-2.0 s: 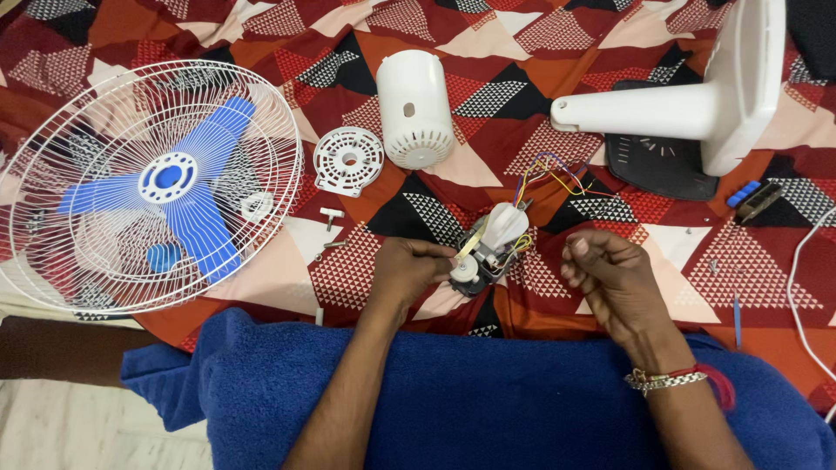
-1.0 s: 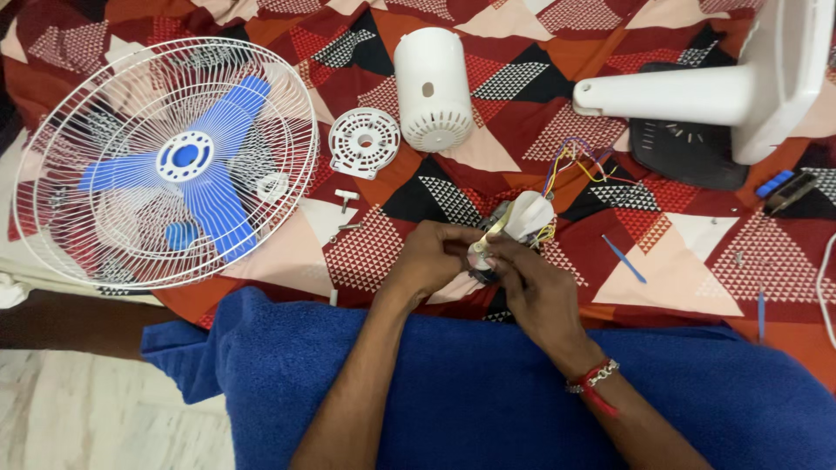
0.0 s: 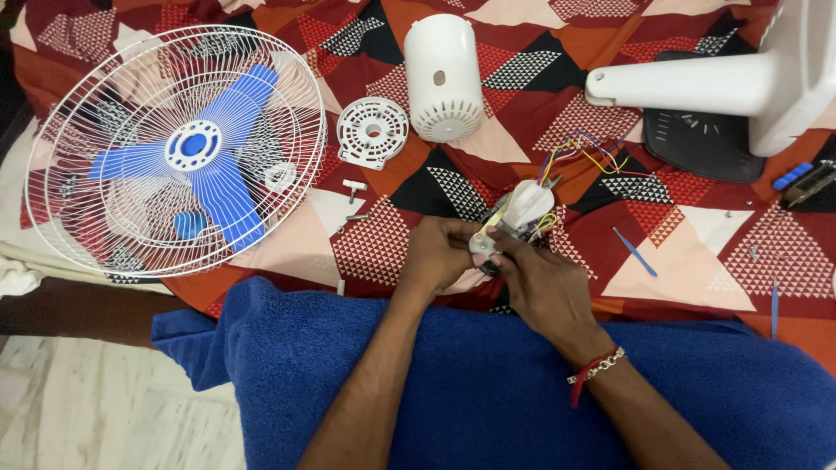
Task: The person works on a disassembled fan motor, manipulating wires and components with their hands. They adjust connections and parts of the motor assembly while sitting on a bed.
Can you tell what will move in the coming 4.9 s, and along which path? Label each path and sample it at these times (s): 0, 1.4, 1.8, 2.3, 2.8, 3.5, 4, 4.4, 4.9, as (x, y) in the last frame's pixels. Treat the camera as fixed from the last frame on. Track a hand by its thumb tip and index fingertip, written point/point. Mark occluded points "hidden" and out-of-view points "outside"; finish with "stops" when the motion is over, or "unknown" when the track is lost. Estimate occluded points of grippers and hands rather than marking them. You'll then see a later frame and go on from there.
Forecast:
left hand: (484, 258)/(483, 231) (477, 229)/(485, 230) (480, 236)/(488, 231) (488, 237)/(491, 233) stops
right hand: (495, 256)/(496, 235) (502, 251)/(505, 237) (504, 253)/(514, 245) (496, 253)/(498, 246) (498, 252)/(498, 243) (499, 251)/(514, 215) (494, 252)/(517, 212) (500, 247)/(521, 209) (502, 250)/(524, 205)

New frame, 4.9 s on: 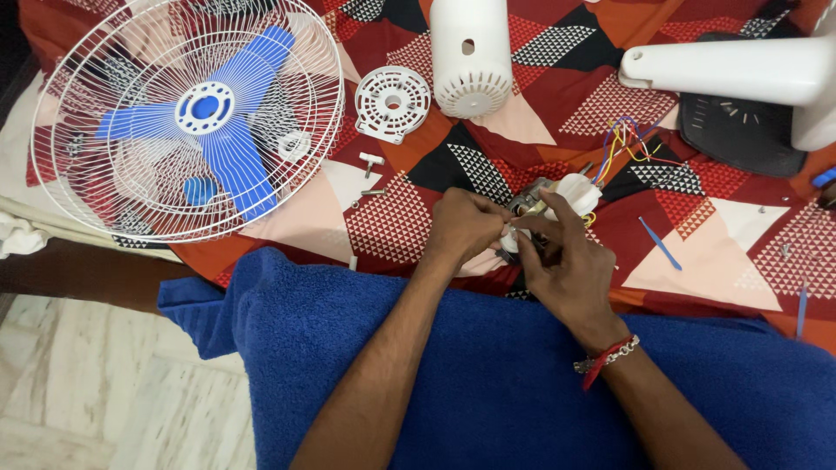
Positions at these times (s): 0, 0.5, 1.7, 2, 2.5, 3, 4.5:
right hand: (520, 236)/(548, 189) (519, 232)/(545, 193) (527, 226)/(562, 196) (524, 227)/(564, 206) (515, 238)/(537, 226) (524, 230)/(558, 200) (515, 230)/(540, 200)

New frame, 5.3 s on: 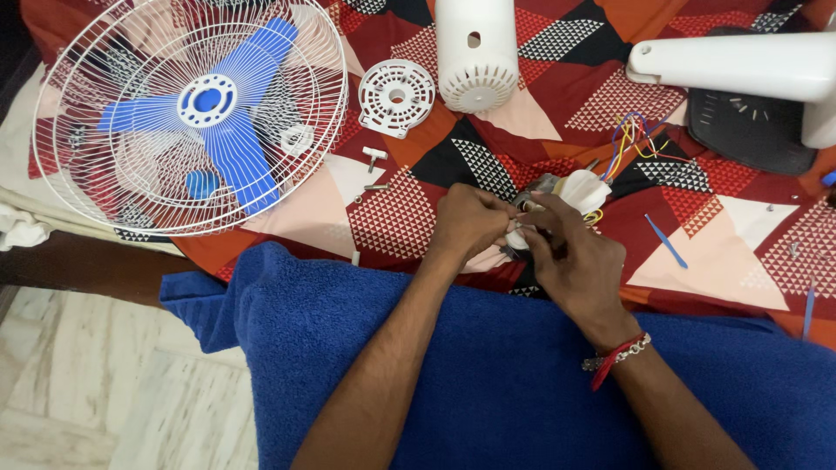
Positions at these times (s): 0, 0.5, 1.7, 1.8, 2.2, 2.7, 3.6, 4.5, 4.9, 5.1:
right hand: (523, 230)/(542, 191) (518, 234)/(534, 193) (522, 231)/(534, 196) (518, 231)/(527, 209) (523, 233)/(523, 223) (519, 230)/(528, 203) (526, 232)/(533, 193) (533, 228)/(541, 184) stops

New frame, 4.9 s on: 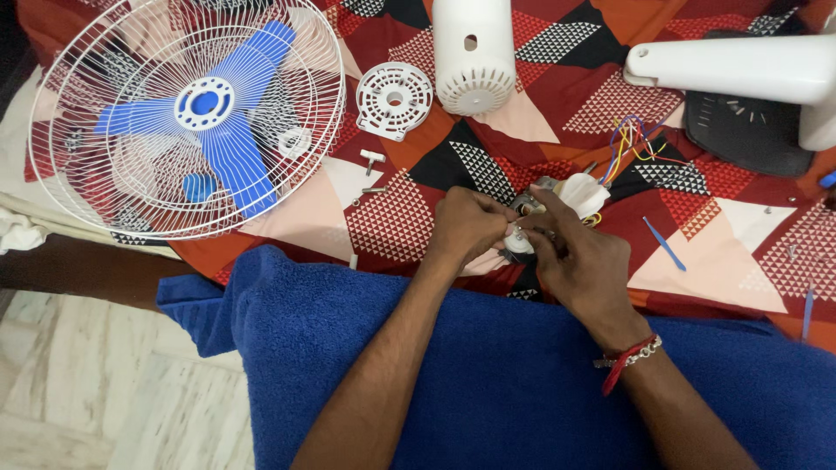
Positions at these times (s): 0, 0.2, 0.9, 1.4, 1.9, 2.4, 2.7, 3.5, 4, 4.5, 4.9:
right hand: (530, 232)/(537, 188) (524, 232)/(537, 186) (526, 236)/(539, 185) (522, 235)/(539, 181) (517, 236)/(526, 192) (520, 234)/(533, 194) (516, 234)/(525, 201) (524, 234)/(529, 193) (523, 230)/(525, 191) (519, 234)/(528, 195) (524, 233)/(532, 186)

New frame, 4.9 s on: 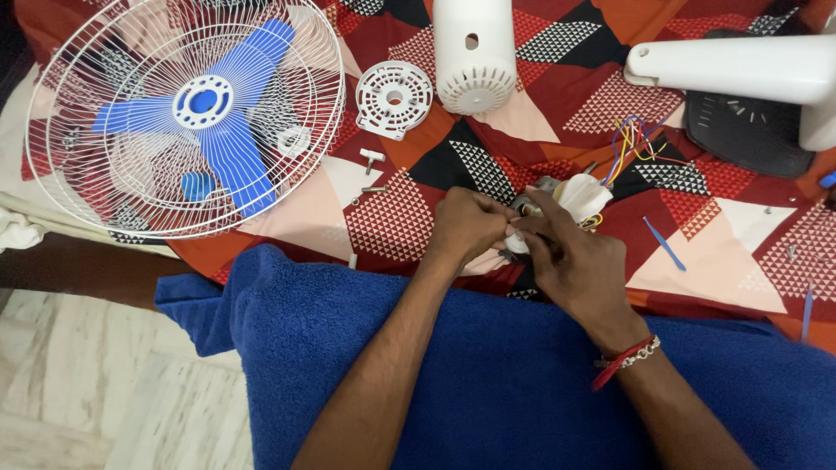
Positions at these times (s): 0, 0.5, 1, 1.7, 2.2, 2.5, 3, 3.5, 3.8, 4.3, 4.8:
blue plastic pry tool: (664, 244) (664, 244) (664, 244) (664, 244) (664, 244) (669, 242) (698, 204) (653, 205) (611, 236) (585, 237) (578, 218)
left hand: (511, 223)/(513, 219) (512, 222)/(515, 216) (512, 223)/(514, 217) (511, 225)/(514, 217) (512, 227)/(516, 218) (512, 227)/(514, 214) (521, 228)/(518, 214) (520, 229)/(518, 213) (517, 233)/(516, 212) (530, 241)/(520, 217) (532, 228)/(525, 212)
right hand: (525, 232)/(533, 185) (530, 231)/(544, 182) (529, 235)/(539, 183) (537, 229)/(547, 192) (579, 231)/(589, 219) (658, 240)/(688, 247) (703, 211)/(708, 203) (656, 230)/(667, 170) (590, 219)/(593, 194) (564, 225)/(570, 205) (557, 218)/(557, 201)

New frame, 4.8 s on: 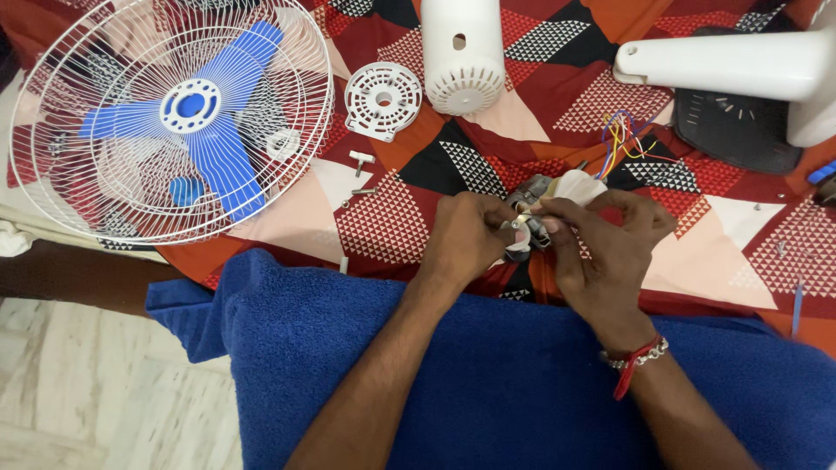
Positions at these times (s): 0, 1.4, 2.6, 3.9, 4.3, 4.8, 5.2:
blue plastic pry tool: (567, 225) hidden hidden hidden hidden (559, 203) hidden
right hand: (549, 221)/(548, 204) (541, 222)/(528, 204) (535, 221)/(523, 193) (536, 208)/(540, 182) (532, 223)/(530, 205) (540, 223)/(527, 194) (546, 238)/(524, 221)

